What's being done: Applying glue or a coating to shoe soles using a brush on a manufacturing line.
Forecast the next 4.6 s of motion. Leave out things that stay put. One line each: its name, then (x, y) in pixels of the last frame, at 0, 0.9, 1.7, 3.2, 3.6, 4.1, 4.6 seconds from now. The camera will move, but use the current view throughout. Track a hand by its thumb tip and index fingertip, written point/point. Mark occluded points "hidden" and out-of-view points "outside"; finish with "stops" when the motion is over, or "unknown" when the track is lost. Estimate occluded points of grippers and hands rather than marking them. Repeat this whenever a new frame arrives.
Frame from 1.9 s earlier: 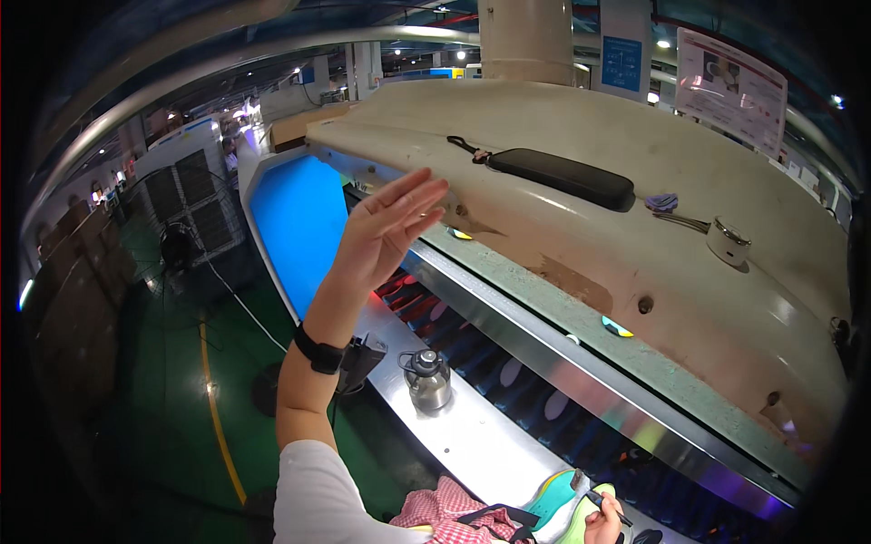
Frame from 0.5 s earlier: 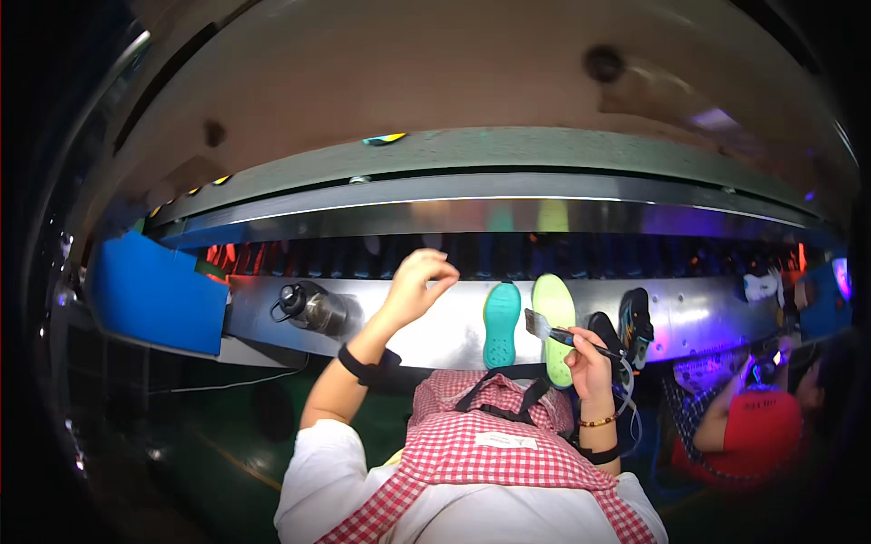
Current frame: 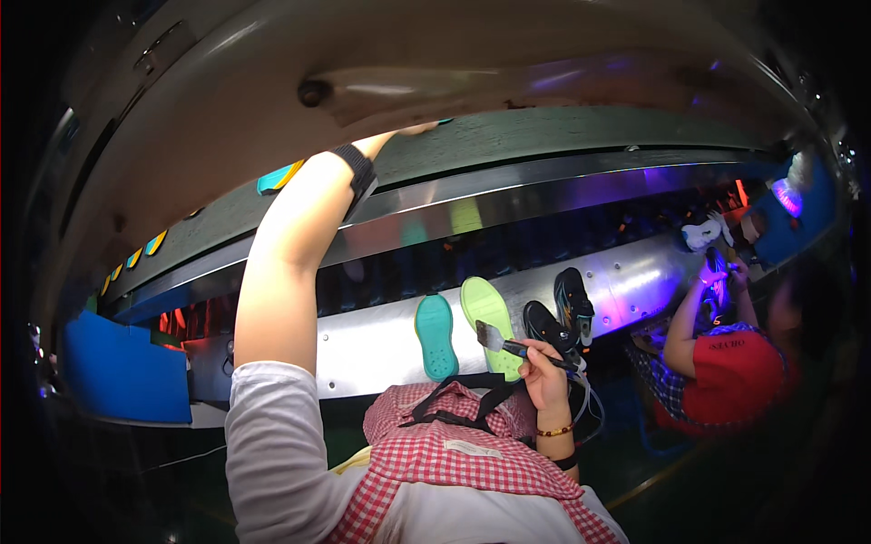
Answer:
black-handled glue brush with tube: (517, 348) (485, 321) (427, 313) (474, 353) (461, 381) (460, 392) (482, 359)
teal and yellow shoe sole: (438, 122) (390, 323) (430, 329) (351, 294) (430, 288) (444, 349) (414, 339)
left hand: (443, 117)/(428, 104) (352, 307)/(416, 294) (382, 309)/(423, 291) (286, 290)/(349, 250) (376, 319)/(409, 295) (410, 331)/(442, 331) (351, 333)/(399, 321)
right hand: (533, 350)/(526, 342) (499, 329)/(493, 308) (422, 317)/(418, 303) (461, 369)/(448, 356) (458, 388)/(444, 371) (478, 397)/(459, 394) (489, 377)/(477, 363)

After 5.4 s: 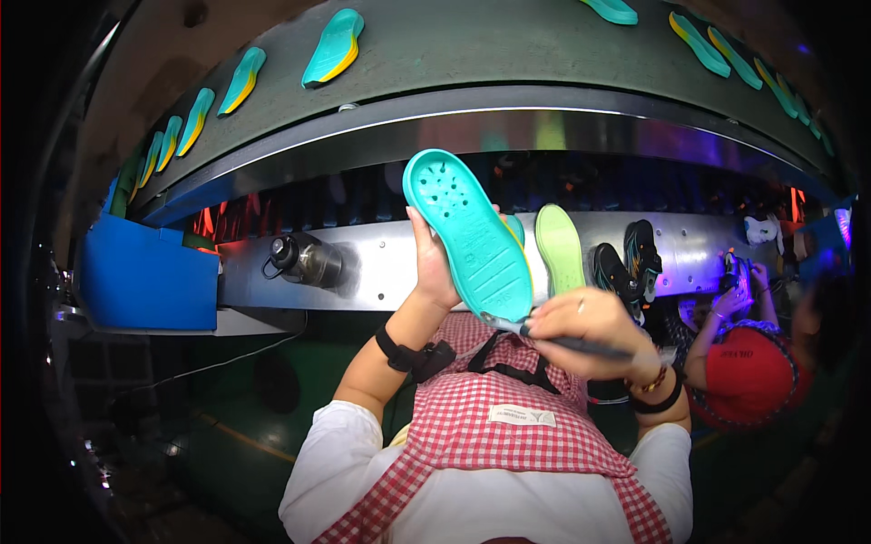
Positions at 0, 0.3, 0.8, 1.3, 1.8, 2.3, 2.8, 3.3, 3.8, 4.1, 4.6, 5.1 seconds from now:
black-handled glue brush with tube: (555, 339) (544, 344) (560, 282) (543, 306) (549, 319) (563, 317) (588, 293) (551, 263) (552, 231) (563, 243) (525, 273) (544, 286)
teal and yellow shoe sole: (470, 238) (469, 235) (471, 192) (486, 167) (518, 176) (527, 257) (513, 254) (526, 241) (518, 233) (506, 223) (517, 224) (532, 237)
left hand: (408, 207)/(484, 191) (399, 206)/(480, 177) (403, 193)/(486, 168) (423, 195)/(484, 170) (446, 182)/(507, 178) (503, 233)/(521, 244) (489, 234)/(509, 242) (490, 221)/(514, 228) (499, 231)/(514, 224) (475, 214)/(504, 217) (468, 214)/(508, 217) (479, 225)/(519, 234)
right hand: (545, 337)/(542, 325) (534, 338)/(528, 319) (558, 298)/(549, 277) (538, 310)/(532, 290) (542, 336)/(534, 321) (567, 315)/(548, 310) (587, 300)/(572, 288) (548, 267)/(535, 259) (527, 230)/(525, 238) (550, 245)/(548, 234) (542, 305)/(529, 287) (543, 293)/(538, 277)

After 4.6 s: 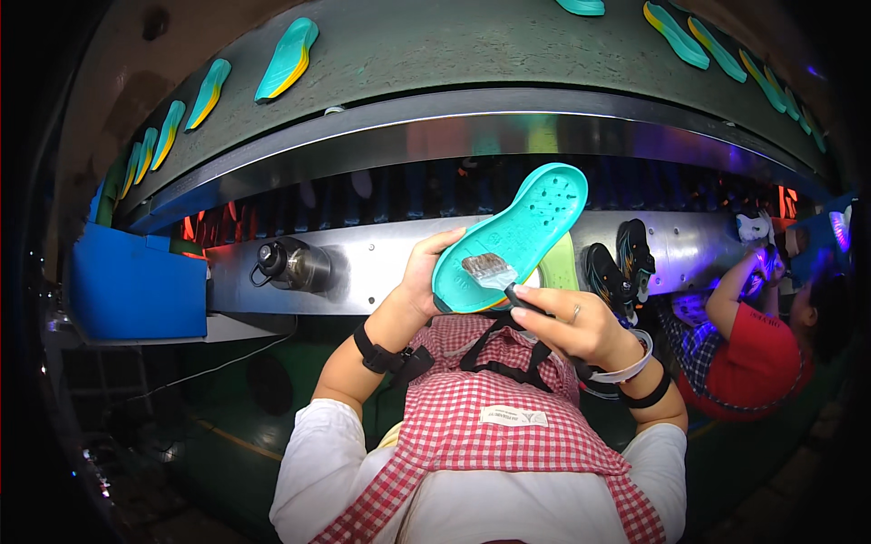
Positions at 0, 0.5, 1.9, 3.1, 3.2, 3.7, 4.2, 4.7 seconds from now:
black-handled glue brush with tube: (520, 294) (539, 305) (539, 323) (564, 272) (564, 256) (535, 270) (633, 272) (610, 271)
teal and yellow shoe sole: (512, 238) (527, 250) (525, 277) (496, 268) (496, 267) (492, 252) (483, 129) (438, 12)
left hand: (461, 228)/(502, 230) (472, 239)/(513, 246) (467, 262)/(502, 267) (452, 256)/(484, 257) (457, 256)/(488, 258) (455, 247)/(486, 248) (402, 142)/(464, 133) (519, 22)/(515, 42)
right hand: (537, 325)/(525, 309) (538, 311)/(533, 296) (550, 333)/(548, 324) (566, 281)/(560, 268) (564, 264)/(561, 248) (547, 266)/(535, 259) (650, 274)/(640, 261) (630, 278)/(620, 264)

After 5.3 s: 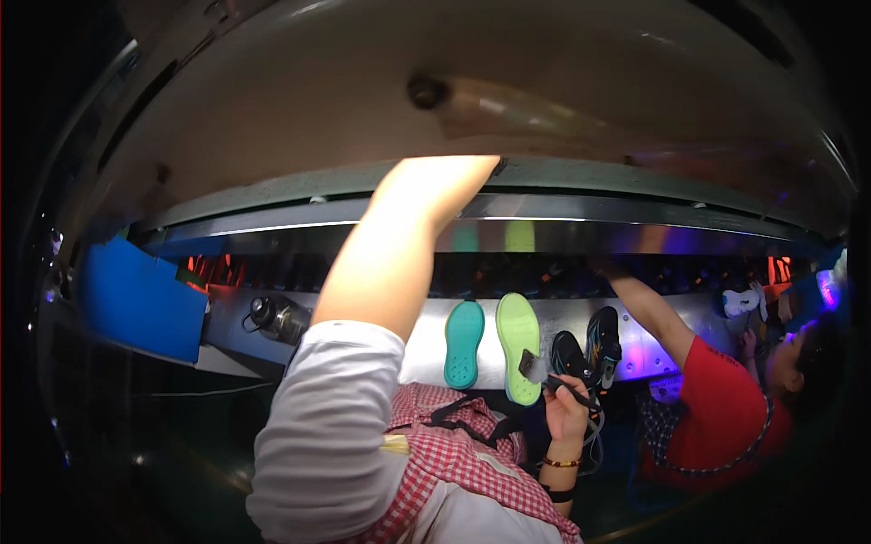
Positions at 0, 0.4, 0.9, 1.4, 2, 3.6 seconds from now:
black-handled glue brush with tube: (555, 384) (576, 364) (528, 359) (490, 336) (482, 395) (494, 418)
teal and yellow shoe sole: hidden (482, 222) (463, 352) (479, 353) (458, 352) (489, 338)
left hand: (534, 175)/(524, 164) (456, 231)/(447, 218) (446, 338)/(490, 342) (430, 318)/(484, 311) (413, 309)/(478, 311) (433, 322)/(472, 334)
right hand: (559, 391)/(563, 378) (585, 376)/(586, 356) (537, 365)/(535, 347) (478, 341)/(480, 328) (472, 395)/(468, 378) (489, 427)/(477, 417)

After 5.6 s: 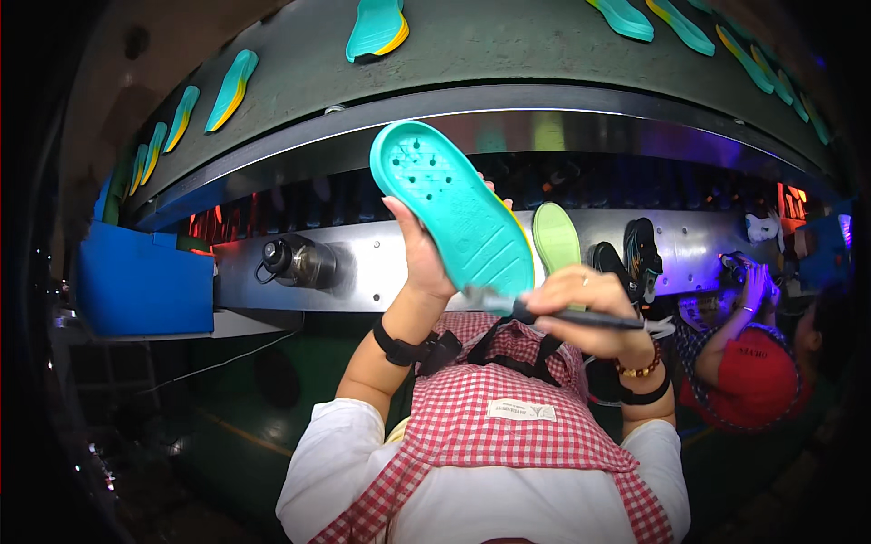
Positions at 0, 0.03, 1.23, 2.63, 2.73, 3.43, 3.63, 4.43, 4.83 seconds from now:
black-handled glue brush with tube: (551, 311) (551, 321) (553, 293) (588, 291) (560, 288) (561, 267) (555, 253) (552, 243) (557, 234)
teal and yellow shoe sole: (456, 215) (451, 214) (492, 164) (503, 245) (518, 242) (512, 230) (508, 228) (499, 233) (493, 232)
left hand: (379, 201)/(463, 165) (375, 201)/(461, 164) (425, 188)/(479, 165) (478, 236)/(502, 231) (482, 233)/(512, 232) (480, 226)/(507, 225) (479, 226)/(505, 224) (477, 239)/(498, 230) (463, 236)/(488, 228)
right hand: (544, 323)/(536, 307) (548, 325)/(541, 309) (548, 303)/(543, 288) (584, 302)/(567, 287) (567, 290)/(549, 274) (544, 264)/(542, 251) (548, 248)/(545, 233) (542, 237)/(542, 227) (548, 230)/(545, 222)

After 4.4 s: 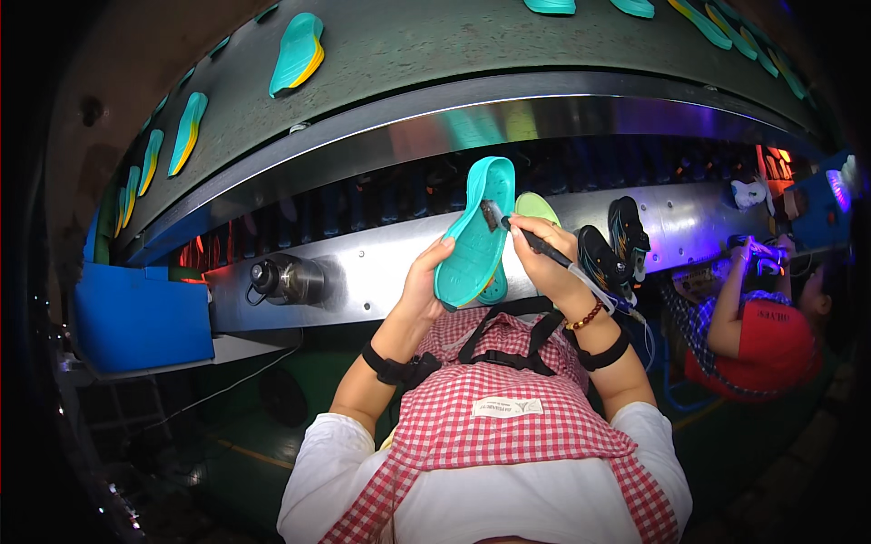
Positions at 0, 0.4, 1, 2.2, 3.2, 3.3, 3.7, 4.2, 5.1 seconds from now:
black-handled glue brush with tube: (528, 237) (533, 226) (544, 257) (606, 254) (562, 239) (550, 235) (506, 230) (523, 234) (530, 284)
teal and yellow shoe sole: (475, 233) (469, 232) (464, 227) (369, 29) stops
teal and yellow shoe sole: hidden hidden hidden (524, 3) (492, 251) (496, 255) (498, 256) (488, 249) (412, 197)
left hand: (453, 241)/(474, 228) (440, 239)/(465, 228) (430, 232)/(466, 228) (535, 22)/outside (443, 230)/(506, 228) (436, 231)/(508, 225) (442, 233)/(494, 216) (428, 218)/(492, 202) (332, 204)/(418, 152)
right hand: (518, 231)/(517, 221) (523, 223)/(520, 216) (554, 251)/(540, 249) (600, 283)/(603, 272) (562, 242)/(558, 227) (549, 237)/(544, 224) (499, 235)/(496, 221) (517, 247)/(508, 230) (535, 293)/(522, 273)

